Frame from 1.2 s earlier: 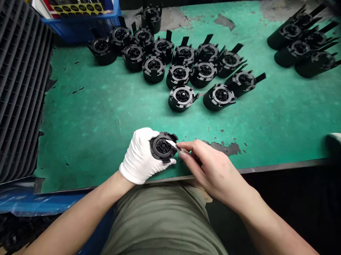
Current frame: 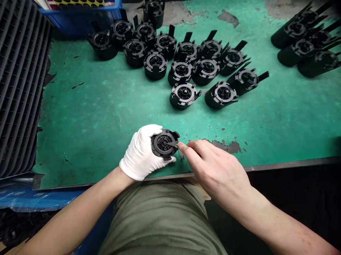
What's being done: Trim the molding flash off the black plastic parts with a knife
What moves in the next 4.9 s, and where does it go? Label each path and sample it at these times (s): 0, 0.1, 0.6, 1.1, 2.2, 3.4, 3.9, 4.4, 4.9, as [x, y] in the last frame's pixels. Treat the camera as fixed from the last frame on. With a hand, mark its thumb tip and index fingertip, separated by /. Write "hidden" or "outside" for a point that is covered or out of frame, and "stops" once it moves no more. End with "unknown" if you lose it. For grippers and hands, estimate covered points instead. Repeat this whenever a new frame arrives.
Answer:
slim utility knife: [179, 147] [179, 147] [178, 148] [178, 148] [184, 141] [184, 145] [184, 142] stops
left hand: [175, 159]/[163, 132] [175, 159]/[163, 131] [177, 164]/[158, 135] [175, 161]/[156, 141] [179, 162]/[165, 124] [177, 156]/[167, 124] [179, 163]/[158, 145] [180, 165]/[169, 127] [178, 166]/[170, 125]
right hand: [191, 154]/[182, 146] [191, 155]/[183, 146] [189, 157]/[181, 149] [189, 156]/[182, 149] [194, 147]/[188, 141] [195, 152]/[188, 145] [194, 148]/[188, 142] [195, 143]/[187, 139] [193, 143]/[188, 139]

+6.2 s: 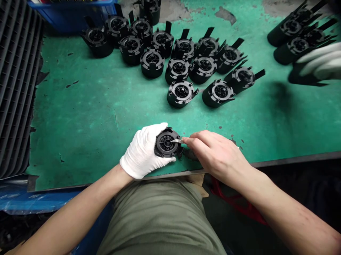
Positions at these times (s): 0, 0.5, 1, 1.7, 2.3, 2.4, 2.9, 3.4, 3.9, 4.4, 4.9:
slim utility knife: [181, 141] [180, 143] [180, 151] [182, 142] [182, 141] [182, 141] [181, 141] [189, 142] [184, 161] [179, 150] [196, 152]
left hand: [174, 159]/[167, 124] [174, 159]/[167, 124] [175, 152]/[160, 121] [178, 158]/[163, 124] [178, 158]/[163, 125] [179, 159]/[163, 125] [180, 159]/[165, 125] [178, 158]/[164, 125] [179, 153]/[168, 131] [175, 152]/[167, 127] [175, 153]/[165, 125]
right hand: [192, 146]/[186, 142] [192, 145]/[184, 142] [190, 155]/[185, 149] [191, 148]/[185, 141] [193, 147]/[186, 143] [192, 147]/[186, 143] [194, 144]/[188, 143] [196, 147]/[190, 141] [176, 163]/[173, 160] [184, 153]/[173, 143] [187, 152]/[191, 155]

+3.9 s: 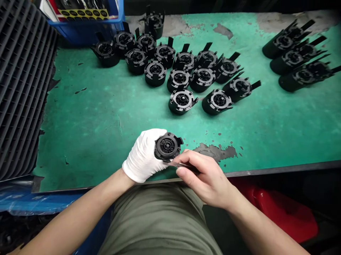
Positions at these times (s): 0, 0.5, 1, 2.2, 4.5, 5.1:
black round plastic part: [167, 147] [167, 147] [166, 144] [156, 144] [234, 133] [152, 134]
slim utility knife: [184, 166] [179, 156] [195, 158] [182, 151] hidden [163, 168]
left hand: [179, 158]/[169, 137] [175, 158]/[168, 133] [175, 158]/[166, 130] [162, 160]/[151, 126] [133, 115]/[126, 104] [158, 157]/[151, 113]
right hand: [176, 168]/[173, 165] [184, 158]/[174, 148] [187, 157]/[191, 161] [186, 156]/[178, 149] [210, 151]/[201, 140] [163, 130]/[167, 140]

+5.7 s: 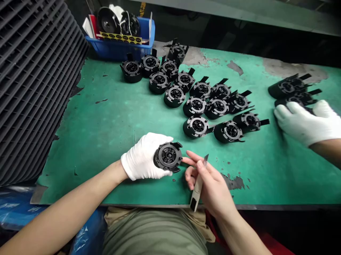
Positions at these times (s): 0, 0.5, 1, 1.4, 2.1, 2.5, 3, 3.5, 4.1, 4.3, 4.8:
slim utility knife: [198, 186] [195, 163] [189, 163] [188, 164] [183, 165] [184, 166] [196, 174] [182, 165] stops
left hand: [172, 172]/[174, 141] [172, 175]/[172, 137] [172, 174]/[173, 141] [172, 173]/[173, 141] [171, 173]/[173, 140] [174, 172]/[168, 147] [173, 180]/[165, 139] [177, 184]/[167, 153] [176, 179]/[168, 155] stops
right hand: [197, 159]/[188, 153] [192, 165]/[188, 152] [192, 171]/[186, 161] [196, 173]/[188, 161] [188, 172]/[184, 168] [190, 174]/[186, 169] [194, 178]/[189, 165] [189, 178]/[185, 162] [198, 176]/[187, 161] stops

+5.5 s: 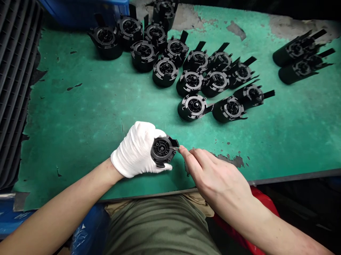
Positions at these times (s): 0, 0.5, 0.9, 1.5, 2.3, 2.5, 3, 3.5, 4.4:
black round plastic part: [163, 151] [162, 150] [161, 148] [159, 141] [161, 147] [160, 145] [143, 147] [147, 133] [138, 135]
slim utility knife: [178, 149] [178, 148] [181, 151] [197, 168] [213, 180] [202, 160] [181, 129] [172, 126] [166, 126]
left hand: [174, 168]/[163, 142] [173, 169]/[162, 142] [172, 169]/[164, 133] [147, 146]/[151, 118] [144, 165]/[139, 155] [167, 151]/[137, 133] [140, 153]/[146, 134] [134, 133]/[142, 117] [133, 128]/[136, 116]
right hand: [200, 163]/[183, 147] [201, 160]/[183, 148] [194, 157]/[184, 151] [193, 170]/[207, 173] [206, 185]/[214, 186] [199, 169]/[199, 164] [173, 139]/[169, 125] [162, 137]/[161, 127] [158, 129]/[156, 129]

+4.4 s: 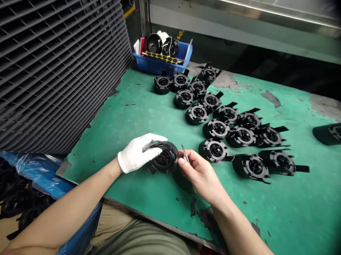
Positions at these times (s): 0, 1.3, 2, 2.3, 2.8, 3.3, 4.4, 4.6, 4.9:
black round plastic part: [164, 157] [169, 164] [171, 170] [166, 167] [164, 164] [167, 174] [170, 171] stops
slim utility knife: [186, 159] [190, 185] [194, 166] [192, 175] [185, 175] [178, 181] [174, 181] stops
left hand: [161, 150]/[165, 141] [161, 150]/[169, 143] [165, 179]/[173, 150] [163, 168]/[170, 148] [163, 183]/[167, 145] [167, 178]/[173, 161] [167, 177]/[177, 159] stops
right hand: [180, 159]/[176, 157] [182, 166]/[178, 157] [183, 163]/[182, 152] [183, 164]/[178, 156] [176, 165]/[173, 163] [184, 188]/[177, 184] [186, 192]/[183, 198] [186, 193]/[186, 199] [182, 191]/[186, 198]

